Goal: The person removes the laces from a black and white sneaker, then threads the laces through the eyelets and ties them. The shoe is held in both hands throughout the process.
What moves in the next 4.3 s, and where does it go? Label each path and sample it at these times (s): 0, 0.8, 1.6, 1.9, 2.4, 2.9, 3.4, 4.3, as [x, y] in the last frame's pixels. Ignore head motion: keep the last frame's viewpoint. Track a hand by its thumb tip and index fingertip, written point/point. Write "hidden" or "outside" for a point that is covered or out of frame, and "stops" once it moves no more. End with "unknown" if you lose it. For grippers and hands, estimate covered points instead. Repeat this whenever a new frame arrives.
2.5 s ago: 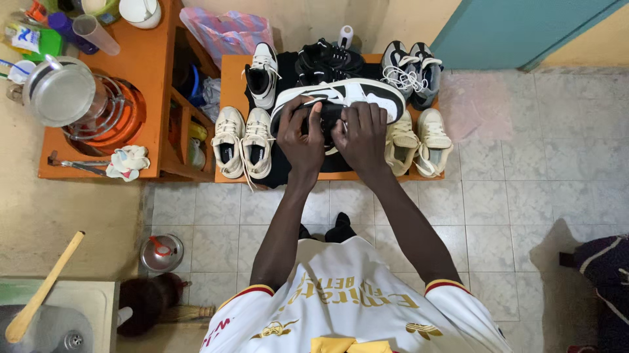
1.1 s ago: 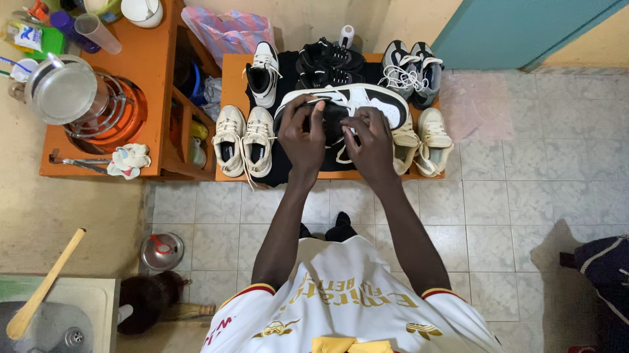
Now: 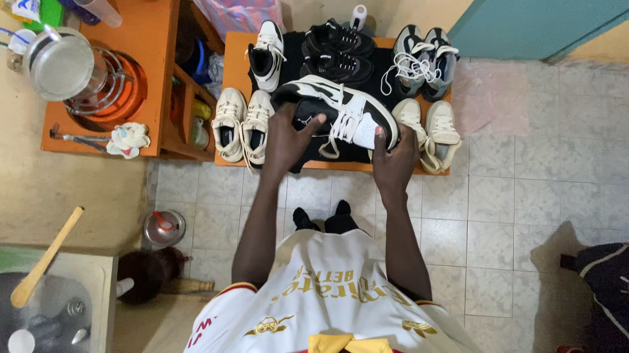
black and white high-top sneaker: [336, 113] [349, 118] [345, 115] [344, 118] [346, 127] stops
white shoelace: [344, 120] [344, 120] [344, 124] [341, 123] [342, 133] stops
left hand: [323, 118]/[307, 114] [324, 121]/[325, 123] [325, 122]/[330, 126] [324, 124]/[326, 127] [328, 128]/[329, 140] [333, 130]/[335, 140] [328, 132]/[332, 140] [325, 133]/[328, 141]
right hand: [379, 128]/[392, 126] [353, 143]/[366, 132] [341, 135]/[346, 123] [340, 138]/[342, 130] [341, 145]/[345, 135] [351, 137]/[354, 133] [345, 143]/[347, 136] [346, 144]/[346, 133]

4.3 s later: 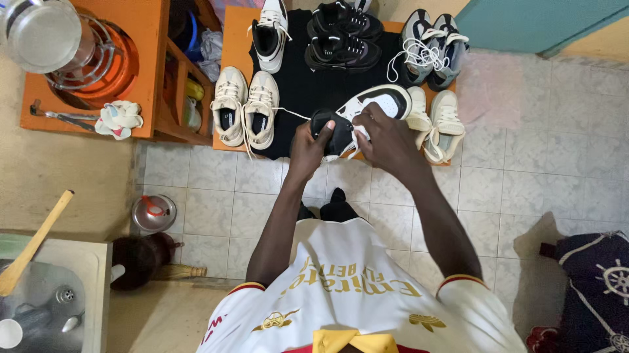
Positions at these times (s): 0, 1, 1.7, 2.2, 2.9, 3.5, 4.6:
left hand: [333, 122]/[335, 130] [332, 122]/[333, 133] [334, 121]/[334, 132] [328, 120]/[332, 127] [315, 115]/[323, 122] [320, 117]/[328, 121] [336, 124]/[337, 128]
right hand: [355, 134]/[356, 123] [353, 135]/[354, 127] [359, 128]/[361, 119] [355, 138]/[360, 129] [346, 145]/[351, 141] [345, 133]/[349, 128] [350, 131]/[351, 129]

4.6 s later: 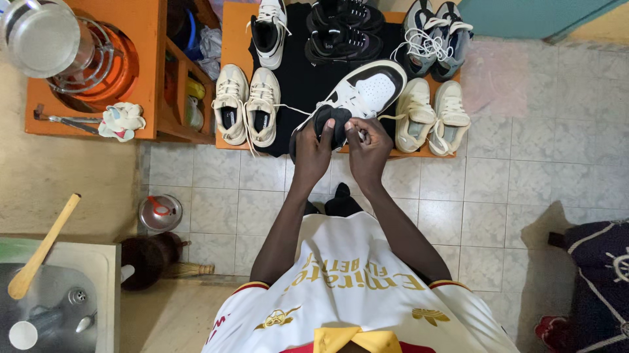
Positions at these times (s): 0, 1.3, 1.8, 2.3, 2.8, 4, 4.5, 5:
black and white high-top sneaker: [349, 106] [362, 113] [363, 117] [344, 123] [339, 126] [330, 139] stops
white shoelace: [355, 120] [365, 118] [365, 120] [348, 123] [341, 124] [333, 136] [324, 139] [304, 133]
left hand: [333, 119]/[335, 122] [344, 132]/[338, 119] [357, 123]/[355, 121] [344, 122]/[343, 120] [336, 125]/[336, 127] [326, 144]/[327, 142] [294, 132]/[294, 134] [236, 129]/[240, 131]
right hand: [348, 125]/[348, 123] [368, 124]/[362, 129] [368, 126]/[360, 131] [348, 126]/[343, 128] [343, 128]/[337, 129] [335, 142]/[336, 143] [344, 152]/[341, 145] [344, 155]/[348, 148]

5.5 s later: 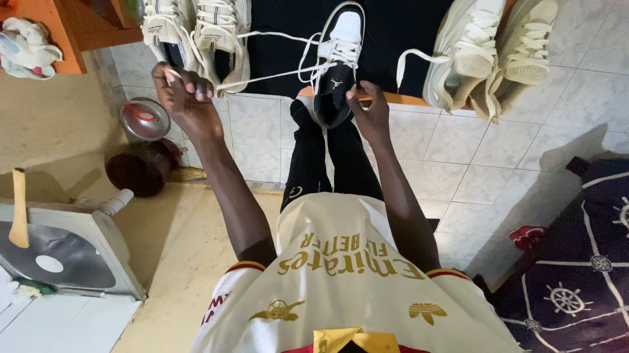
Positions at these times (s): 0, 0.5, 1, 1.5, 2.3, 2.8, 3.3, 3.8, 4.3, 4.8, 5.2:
black and white high-top sneaker: [338, 65] [337, 68] [342, 69] [346, 63] [351, 69] [354, 69] [353, 74] [351, 68] [339, 81] [348, 73] [344, 72]
white shoelace: [305, 69] [307, 74] [345, 59] [346, 57] [344, 61] [333, 72] [331, 69] [320, 56] [343, 61] [361, 65] [348, 62]
left hand: [167, 74]/[172, 70] [211, 63]/[208, 56] [338, 75]/[337, 61] [327, 74]/[335, 69] [330, 78]/[328, 73] [307, 88]/[309, 76] [282, 66]/[290, 57] [209, 34]/[214, 21] [336, 42]/[343, 25] [344, 76]/[329, 65] [326, 81]/[326, 77]
right hand: [348, 94]/[360, 81] [346, 104]/[352, 89] [353, 114]/[357, 91] [355, 109]/[365, 88] [359, 107]/[366, 88] [365, 108]/[369, 87] [367, 110]/[369, 95] [365, 103]/[365, 83] [364, 30]/[357, 35] [435, 9]/[434, 20] [363, 51]/[365, 46]

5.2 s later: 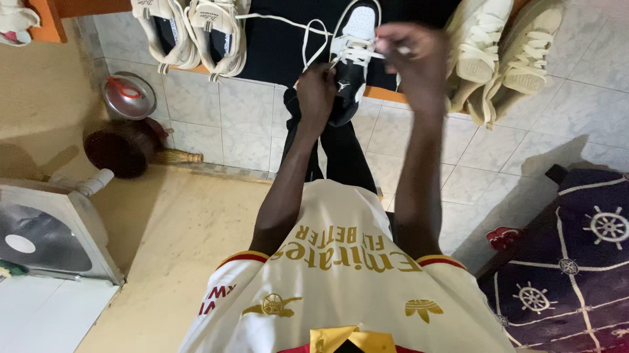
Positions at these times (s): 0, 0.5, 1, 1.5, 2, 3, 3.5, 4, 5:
black and white high-top sneaker: [352, 61] [348, 41] [359, 50] [394, 77] [385, 94] [388, 70] [396, 63] [408, 52] [396, 84]
white shoelace: [362, 51] [340, 43] [344, 56] [373, 90] [376, 107] [391, 67] [391, 70] [398, 54] [393, 95]
left hand: [332, 70]/[332, 65] [313, 59]/[314, 51] [323, 67]/[323, 60] [349, 109]/[354, 94] [353, 115]/[365, 101] [352, 85]/[361, 71] [355, 82]/[369, 64] [362, 81]/[377, 65] [373, 87]/[385, 73]
right hand: [378, 40]/[380, 34] [336, 60]/[336, 54] [342, 69]/[341, 63] [367, 98]/[380, 91] [380, 120]/[373, 98] [370, 96]/[373, 89] [378, 78]/[381, 80] [385, 73]/[388, 67] [400, 82]/[393, 76]

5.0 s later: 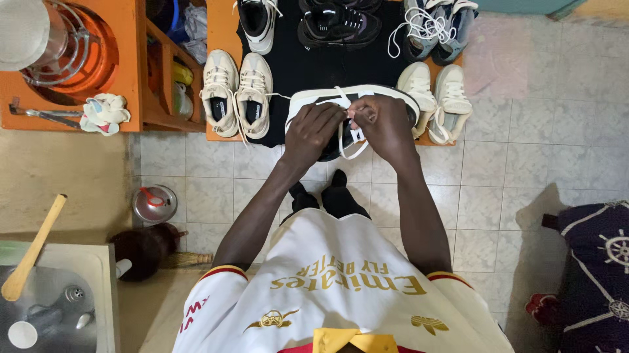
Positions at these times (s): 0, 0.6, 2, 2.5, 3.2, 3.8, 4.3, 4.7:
black and white high-top sneaker: [350, 114] [356, 132] [342, 124] [349, 87] [346, 83] [346, 77] [352, 81] [335, 75]
white shoelace: [350, 120] [381, 101] [347, 131] [353, 104] [355, 107] [357, 105] [357, 104] [351, 91]
left hand: [338, 122]/[343, 110] [336, 126]/[340, 121] [354, 100]/[357, 79] [321, 100]/[348, 99] [311, 103]/[348, 99] [311, 101]/[343, 94] [312, 99]/[355, 100] [298, 88]/[349, 90]
right hand: [351, 110]/[347, 109] [544, 3]/[535, 5] [349, 103]/[355, 108] [374, 78]/[373, 93] [379, 87]/[375, 100] [373, 93]/[374, 98] [378, 98]/[385, 89] [379, 89]/[390, 80]

